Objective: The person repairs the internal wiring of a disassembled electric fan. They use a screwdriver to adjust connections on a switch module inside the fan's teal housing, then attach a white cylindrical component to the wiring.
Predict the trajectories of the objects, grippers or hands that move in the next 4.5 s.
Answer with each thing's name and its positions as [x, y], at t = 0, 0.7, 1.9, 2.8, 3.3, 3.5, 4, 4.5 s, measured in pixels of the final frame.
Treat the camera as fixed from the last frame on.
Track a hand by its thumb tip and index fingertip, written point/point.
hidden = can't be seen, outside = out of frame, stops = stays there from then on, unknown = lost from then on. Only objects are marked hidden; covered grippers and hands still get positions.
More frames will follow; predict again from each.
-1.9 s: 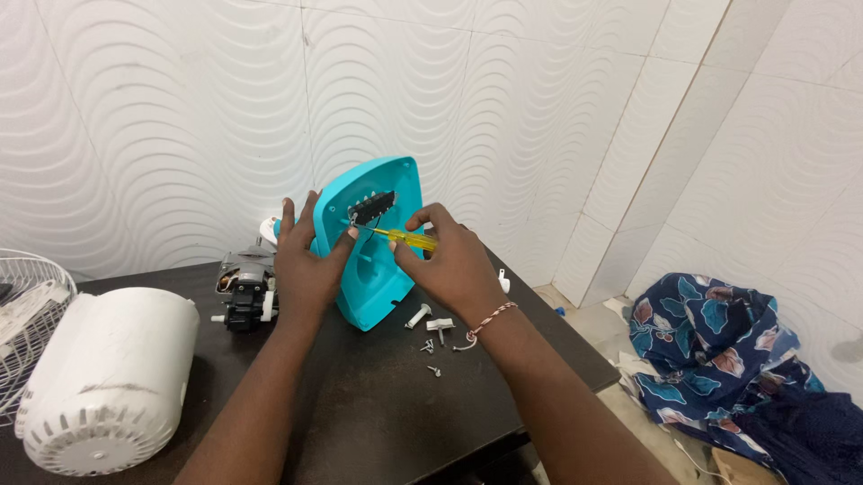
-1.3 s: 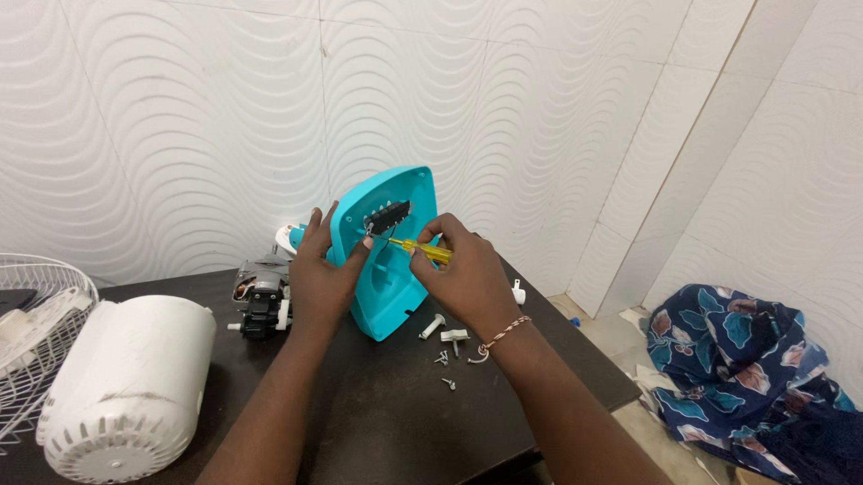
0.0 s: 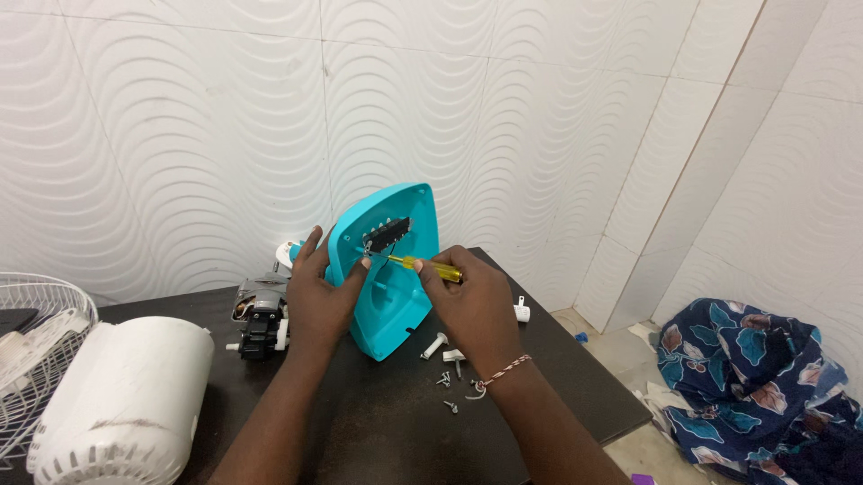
yellow screwdriver: [426, 267] [426, 270] [402, 391] [421, 380] stops
small metal screw: hidden hidden hidden hidden hidden hidden [460, 371] [435, 225]
left hand: [367, 263]/[347, 234] [364, 263]/[345, 235] [364, 264]/[341, 219] [369, 267]/[336, 218] [397, 207]/[384, 161] [407, 232]/[390, 163] [401, 243]/[381, 200] [390, 234]/[374, 199]
right hand: [417, 266]/[432, 274] [409, 268]/[420, 270] [389, 414]/[403, 383] [449, 405]/[453, 397] [452, 393]/[456, 390] [455, 388]/[458, 382] [464, 376]/[464, 371] [442, 229]/[436, 228]

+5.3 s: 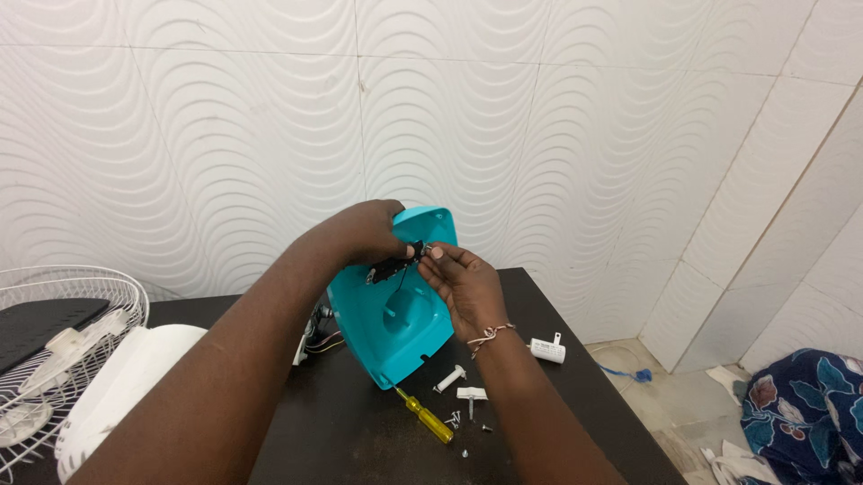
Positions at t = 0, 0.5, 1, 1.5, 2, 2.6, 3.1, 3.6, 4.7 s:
small metal screw: [426, 247] [451, 283] [472, 373] stops
small metal screw: [465, 453] [465, 453] [465, 453] [464, 454] [455, 325] [433, 238] [427, 251] [427, 251] [422, 245]
left hand: [407, 257]/[398, 222] [406, 257]/[397, 220] [404, 260]/[394, 219] [407, 257]/[393, 208] [405, 255]/[395, 216] [407, 255]/[400, 219] [407, 257]/[398, 217] [407, 257]/[398, 222] [407, 256]/[410, 194]
right hand: [434, 249]/[431, 249] [454, 284]/[457, 281] [483, 370]/[473, 363] [468, 453]/[471, 447] [457, 328]/[455, 323] [440, 235]/[436, 233] [433, 251]/[430, 248] [434, 249]/[427, 247] [428, 245]/[422, 241]

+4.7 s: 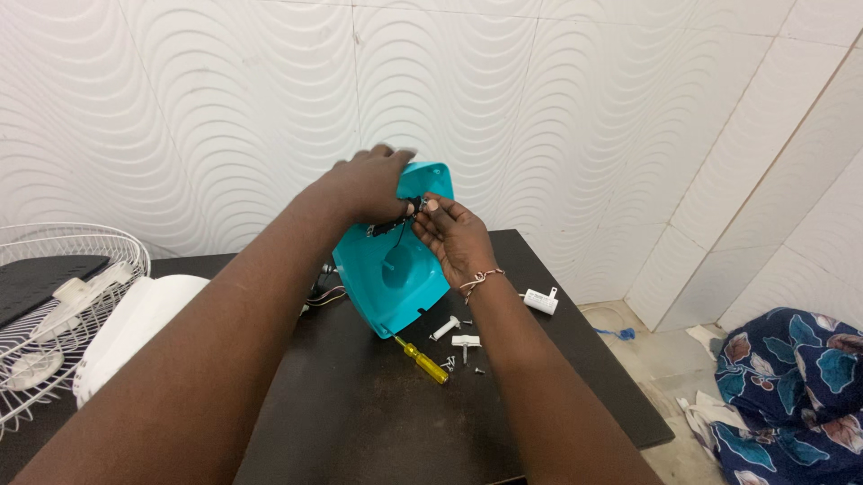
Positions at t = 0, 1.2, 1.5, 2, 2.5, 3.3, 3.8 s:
yellow screwdriver: [423, 361] [423, 361] [422, 361] [433, 339] [485, 221] [480, 222] [478, 224]
left hand: [408, 212]/[412, 150] [401, 213]/[422, 203] [399, 212]/[419, 184] [403, 211]/[423, 194] [398, 212]/[425, 196] [399, 215]/[426, 192] [399, 213]/[422, 200]
right hand: [429, 202]/[423, 198] [429, 231]/[436, 244] [413, 367]/[443, 348] [447, 345]/[458, 347] [490, 220]/[480, 220] [472, 219]/[472, 219] [468, 222]/[469, 222]

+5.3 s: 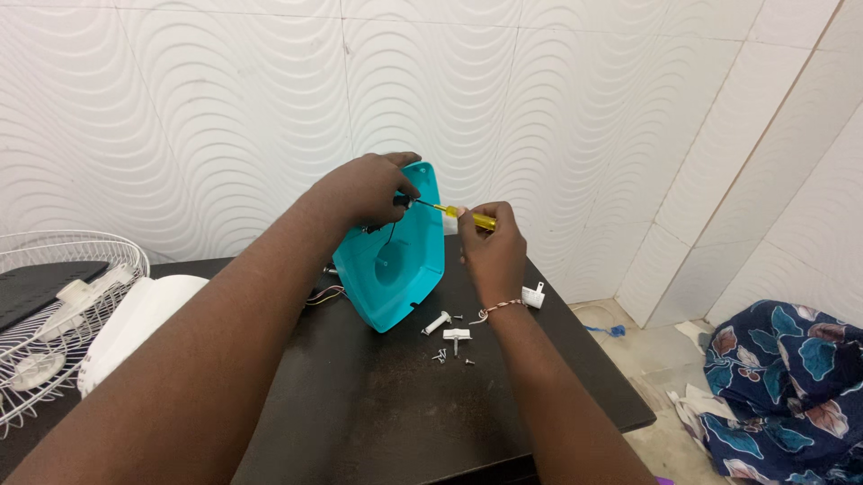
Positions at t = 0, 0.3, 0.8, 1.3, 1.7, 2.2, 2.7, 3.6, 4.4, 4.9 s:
left hand: [393, 214]/[415, 199] [391, 214]/[413, 199] [394, 211]/[415, 198] [393, 210]/[415, 195] [392, 213]/[413, 198] [393, 212]/[413, 199] [392, 213]/[413, 197] [393, 211]/[413, 195] [389, 195]/[424, 171] [384, 197]/[413, 159]

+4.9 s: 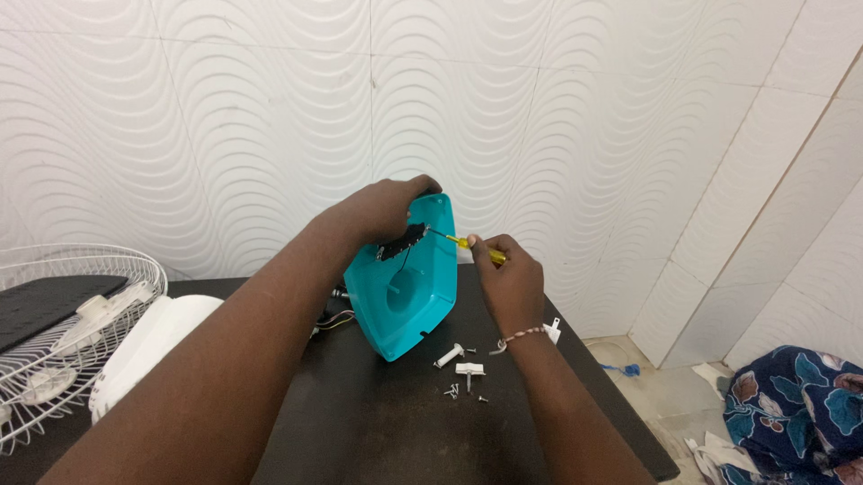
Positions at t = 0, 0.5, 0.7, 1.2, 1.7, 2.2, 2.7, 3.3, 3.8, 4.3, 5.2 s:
teal fan base housing: [402, 278] [399, 281] [401, 279] [403, 277] [403, 278] [410, 274] [402, 273] [398, 291] [389, 271] [393, 273] [401, 258]
yellow screwdriver: [479, 248] [475, 253] [476, 255] [502, 297] [494, 343] [486, 336] stops
white cylindrical capacitor with wires: [552, 333] [552, 333] [552, 333] [552, 333] [552, 333] [552, 333] [552, 326] [535, 349] [527, 332] [518, 310] [401, 266]
left hand: [402, 225]/[434, 189] [403, 223]/[437, 192] [414, 228]/[437, 192] [408, 226]/[440, 192] [409, 232]/[439, 192] [397, 222]/[412, 187] [372, 226]/[367, 181] [375, 250]/[383, 225] [366, 240]/[359, 215] [359, 251]/[378, 233] [378, 262]/[385, 247]
right hand: [471, 243]/[481, 257] [465, 248]/[475, 250] [466, 245]/[477, 254] [504, 293]/[502, 284] [500, 350]/[505, 330] [502, 334]/[510, 328] [509, 326]/[514, 313] [537, 354]/[534, 337] [526, 338]/[530, 323] [538, 307]/[540, 300] [416, 259]/[421, 254]

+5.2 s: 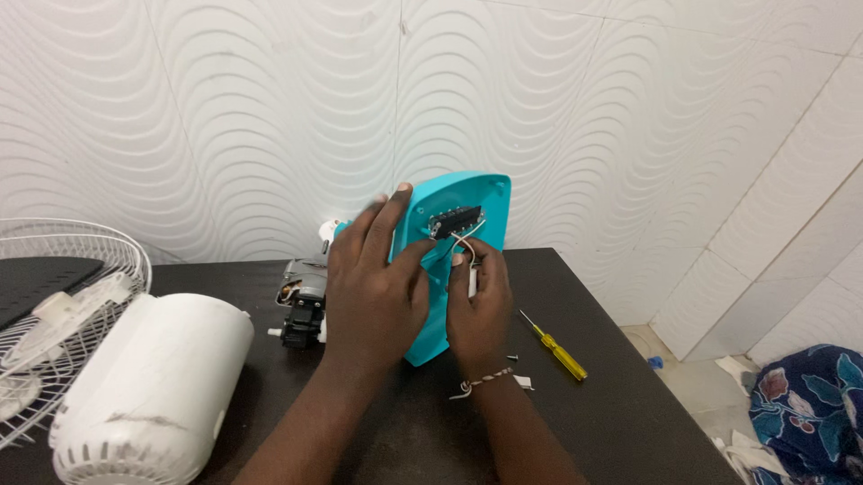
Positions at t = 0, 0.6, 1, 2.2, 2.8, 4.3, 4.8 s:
white cylindrical capacitor with wires: [473, 280] [466, 291] [467, 293] [474, 295] stops
left hand: [418, 260]/[427, 242] [456, 265]/[440, 254] [459, 269]/[439, 253] [448, 261]/[435, 255] [437, 250]/[422, 250] [438, 261]/[431, 253] [417, 245]/[417, 240]
right hand: [458, 254]/[462, 246] [448, 266]/[445, 259] [450, 265]/[446, 261] [448, 266]/[453, 248] [445, 265]/[454, 259] [440, 267]/[444, 254] [447, 256]/[457, 257]

